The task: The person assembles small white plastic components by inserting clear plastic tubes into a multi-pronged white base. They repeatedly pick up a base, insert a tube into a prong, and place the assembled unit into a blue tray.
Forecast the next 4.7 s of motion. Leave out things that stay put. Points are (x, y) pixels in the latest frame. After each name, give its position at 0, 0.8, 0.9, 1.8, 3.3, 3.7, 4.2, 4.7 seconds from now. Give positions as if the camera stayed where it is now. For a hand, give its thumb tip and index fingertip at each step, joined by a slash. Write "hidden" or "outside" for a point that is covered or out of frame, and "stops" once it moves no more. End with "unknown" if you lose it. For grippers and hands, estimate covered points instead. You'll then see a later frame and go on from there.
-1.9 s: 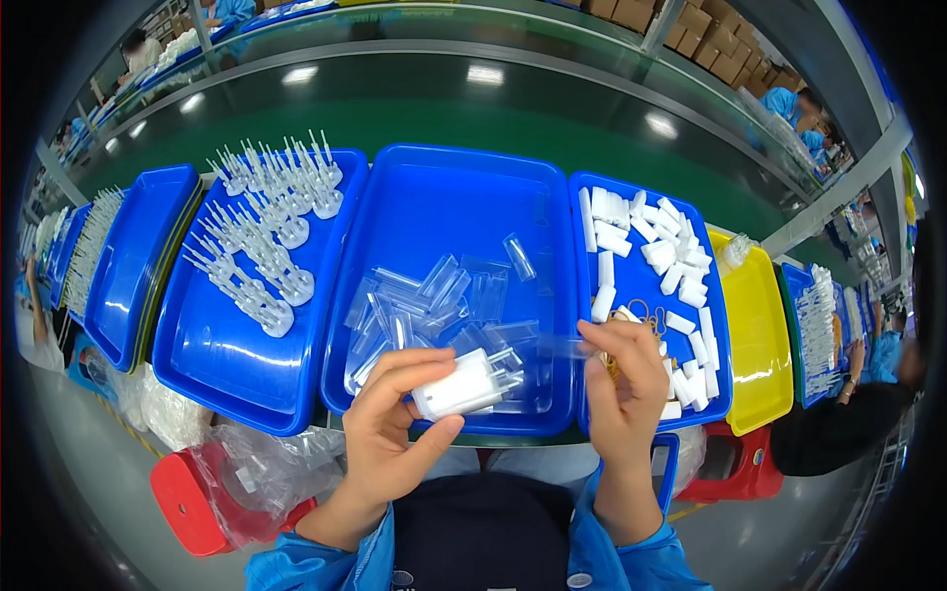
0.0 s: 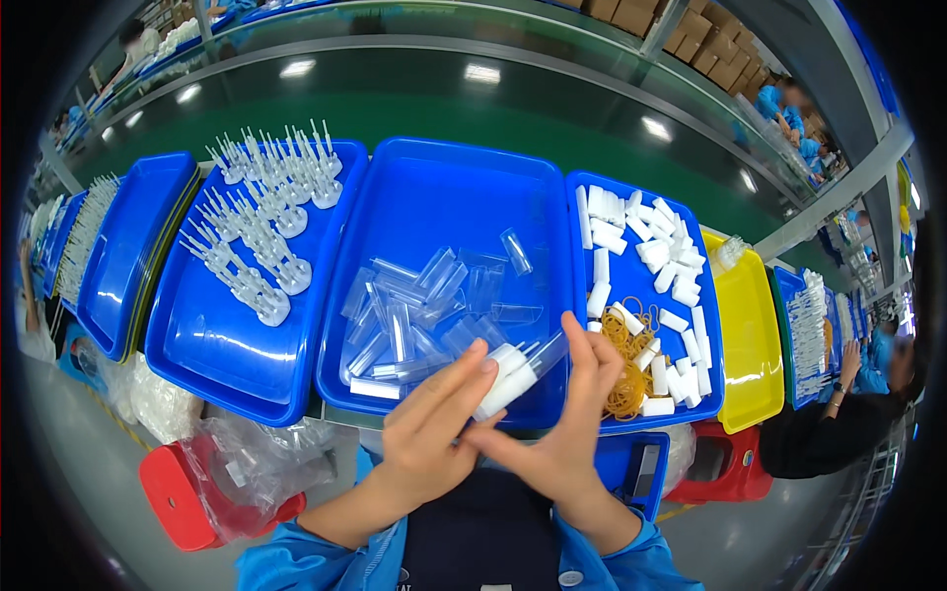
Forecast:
white pronged base with sleeves: (500, 380) (484, 377) (468, 373) (447, 367) (473, 389) (480, 386) stops
clear plastic tube: (545, 356) (496, 374) (485, 368) hidden hidden hidden hidden hidden
clear plastic tube: hidden hidden hidden (545, 328) (540, 388) (546, 387) (536, 384) (523, 378)
left hand: (492, 411)/(494, 366) (484, 412)/(462, 354) (476, 407)/(444, 347) (446, 402)/(437, 344) (465, 423)/(477, 381) (475, 422)/(490, 387) (470, 416)/(484, 385) (469, 418)/(476, 382)
right hand: (500, 395)/(556, 334) (467, 409)/(511, 344) (482, 395)/(518, 329) (562, 350)/(562, 316) (570, 386)/(569, 363) (572, 384)/(574, 365) (561, 381)/(556, 363) (541, 382)/(535, 359)

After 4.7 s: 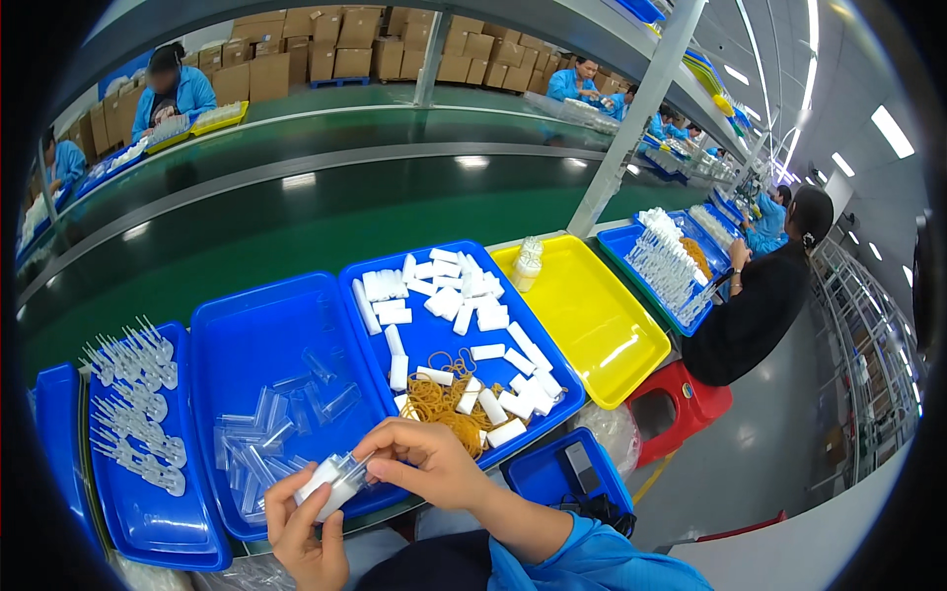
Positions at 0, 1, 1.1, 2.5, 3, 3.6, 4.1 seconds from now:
white pronged base with sleeves: (330, 485) (263, 462) (262, 463) (323, 488) (326, 486) (333, 476) (307, 471)
left hand: (340, 515)/(323, 486) (293, 491)/(247, 463) (287, 492)/(243, 463) (339, 515)/(309, 485) (343, 511)/(329, 486) (362, 497)/(305, 474) (329, 493)/(281, 464)
right hand: (370, 466)/(356, 450) (360, 479)/(359, 449) (364, 477)/(363, 454) (378, 464)/(369, 440) (372, 469)/(363, 441) (335, 509)/(343, 442) (440, 417)/(427, 405)

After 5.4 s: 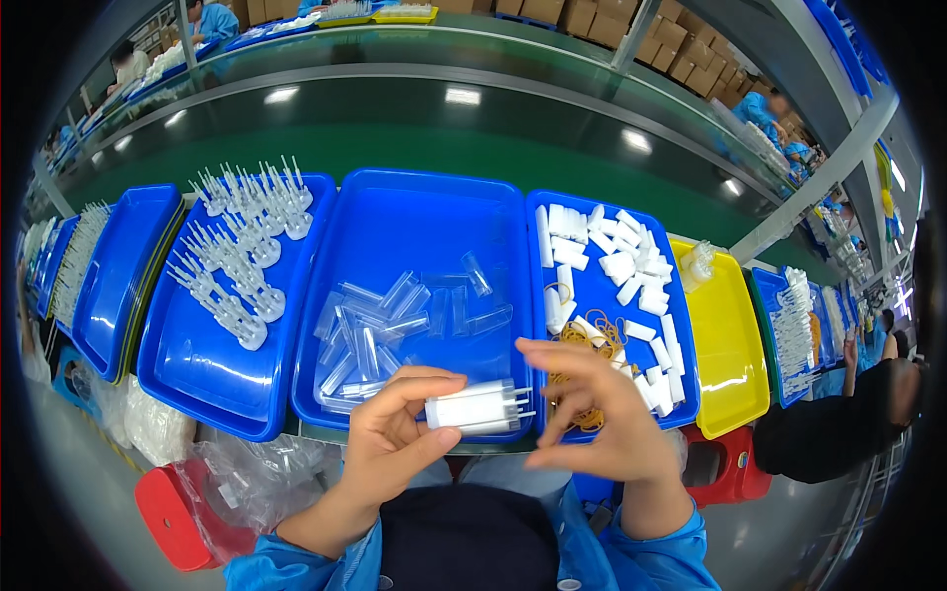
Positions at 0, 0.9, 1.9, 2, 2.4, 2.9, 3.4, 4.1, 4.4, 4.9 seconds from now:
white pronged base with sleeves: (473, 409) (491, 434) (703, 265) (707, 265) (704, 265) stops
yellow rubber band: (550, 396) (488, 434) hidden hidden hidden hidden hidden hidden hidden hidden
white pronged base: (246, 329) (246, 329) (246, 329) (246, 329) (246, 329) (244, 326) (274, 339) (459, 391) (472, 400) (469, 406)
white plastic sleeve: hidden hidden hidden hidden (622, 370) (585, 328) (619, 311) (666, 325) (614, 362) (614, 352)
left hand: (458, 435)/(458, 387) (476, 461)/(478, 450) outside outside (240, 352)/(213, 326) (259, 352)/(239, 323) (293, 370)/(275, 328) (451, 423)/(442, 365) (453, 430)/(446, 376) (448, 434)/(438, 386)
right hand: (531, 458)/(529, 364) (475, 458)/(491, 396) (704, 268)/(708, 257) (712, 274)/(717, 262) (688, 285)/(690, 268) (590, 333)/(594, 320) (614, 332)/(623, 303) (644, 329)/(649, 329) (613, 368)/(625, 346) (627, 355)/(622, 350)

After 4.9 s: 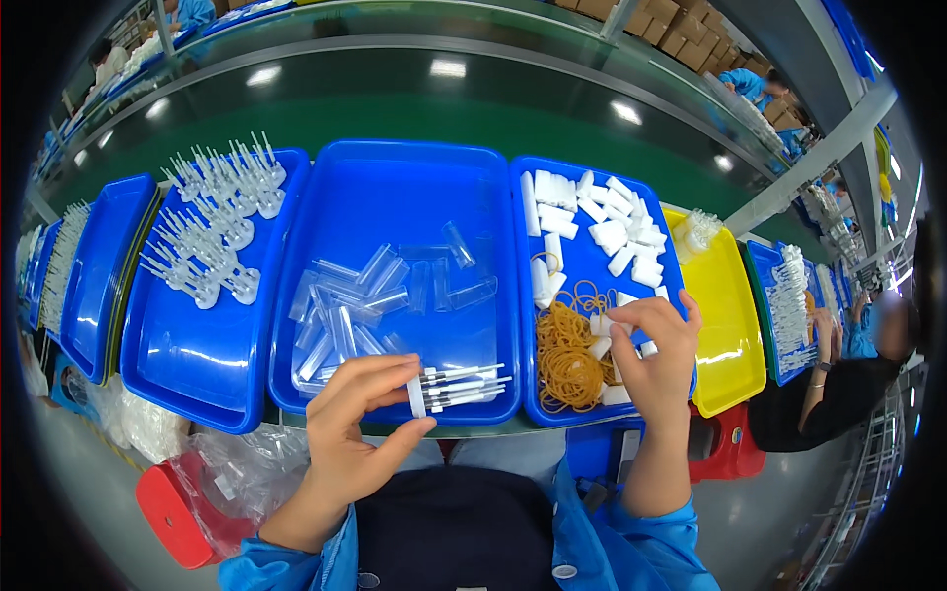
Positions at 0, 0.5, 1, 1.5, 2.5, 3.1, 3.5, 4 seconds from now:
white pronged base: (451, 389) (468, 398) (469, 396) (482, 410) (463, 395) (467, 404) (461, 400) (476, 413)
white plastic sleeve: (607, 325) (556, 383) (533, 392) (500, 412) (487, 406) (492, 413) (489, 408) (503, 424)
white plastic sleeve: hidden hidden hidden hidden (586, 313) (533, 385) (527, 385) (487, 405)
left hand: (432, 418)/(418, 368) (447, 426)/(433, 378) (448, 428)/(440, 385) (476, 442)/(463, 392) (450, 432)/(433, 374) (455, 438)/(442, 384) (455, 433)/(436, 375) (470, 444)/(459, 385)
right hand: (620, 329)/(616, 324) (571, 389)/(571, 371) (546, 403)/(539, 383) (512, 425)/(507, 402) (594, 321)/(602, 310) (553, 386)/(542, 360) (546, 392)/(539, 364) (510, 421)/(500, 392)

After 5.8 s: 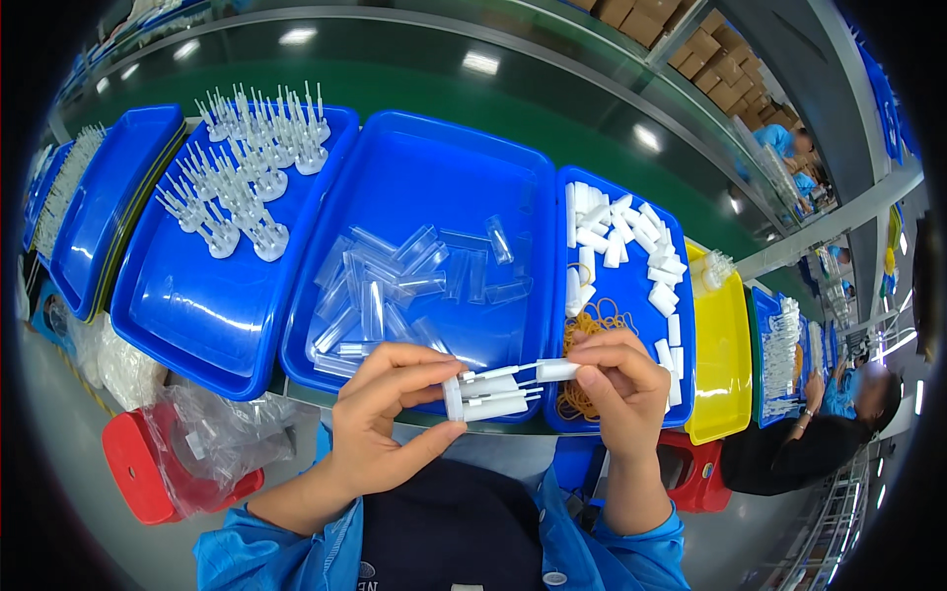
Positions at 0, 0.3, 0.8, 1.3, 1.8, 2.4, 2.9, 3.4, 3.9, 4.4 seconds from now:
white pronged base: (485, 394) (491, 396) (489, 397) (486, 397) (489, 399) (503, 411) (498, 400) (496, 407) (491, 400) (502, 406)
white plastic sleeve: (558, 369) (550, 387) (548, 394) (542, 393) (524, 393) (512, 408) hidden hidden hidden hidden
white plastic sleeve: hidden hidden hidden hidden hidden (669, 303) (665, 302) (645, 302) (558, 398) (537, 406)
left hand: (460, 426)/(458, 368) (466, 427)/(466, 370) (465, 428)/(465, 370) (462, 429)/(463, 374) (471, 430)/(476, 371) (487, 439)/(493, 378) (468, 428)/(474, 380) (471, 438)/(475, 381) (465, 432)/(469, 372) (479, 439)/(481, 385)
right hand: (577, 374)/(579, 349) (567, 387)/(575, 375) (573, 389)/(572, 380) (563, 400)/(555, 393) (553, 400)/(541, 398) (537, 422)/(529, 417) (672, 308)/(678, 300) (646, 316)/(652, 303) (574, 404)/(578, 393) (553, 421)/(553, 396)

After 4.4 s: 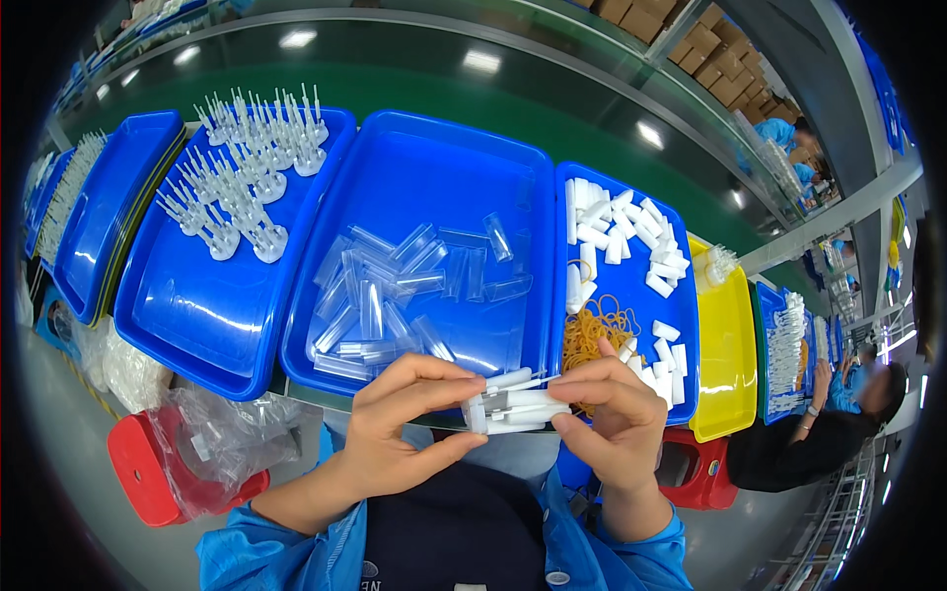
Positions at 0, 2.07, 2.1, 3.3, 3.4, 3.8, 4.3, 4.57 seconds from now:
white pronged base: (502, 405) (482, 393) (481, 392) (465, 389) (459, 384) (473, 381) stops
clear plastic tube: (509, 288) (509, 288) (509, 288) (504, 298) (503, 299) (579, 337) (565, 386) (578, 363)
left hand: (480, 438)/(480, 384) (460, 427)/(458, 367) (460, 428)/(458, 367) (443, 422)/(449, 367) (437, 418)/(447, 369) (456, 416)/(463, 363) (465, 419)/(471, 372) (466, 420)/(472, 373)
right hand: (554, 419)/(553, 395) (564, 415)/(567, 397) (563, 414)/(566, 395) (524, 311)/(516, 289) (521, 309)/(518, 288) (571, 361)/(559, 324) (574, 408)/(573, 356) (574, 399)/(574, 349)

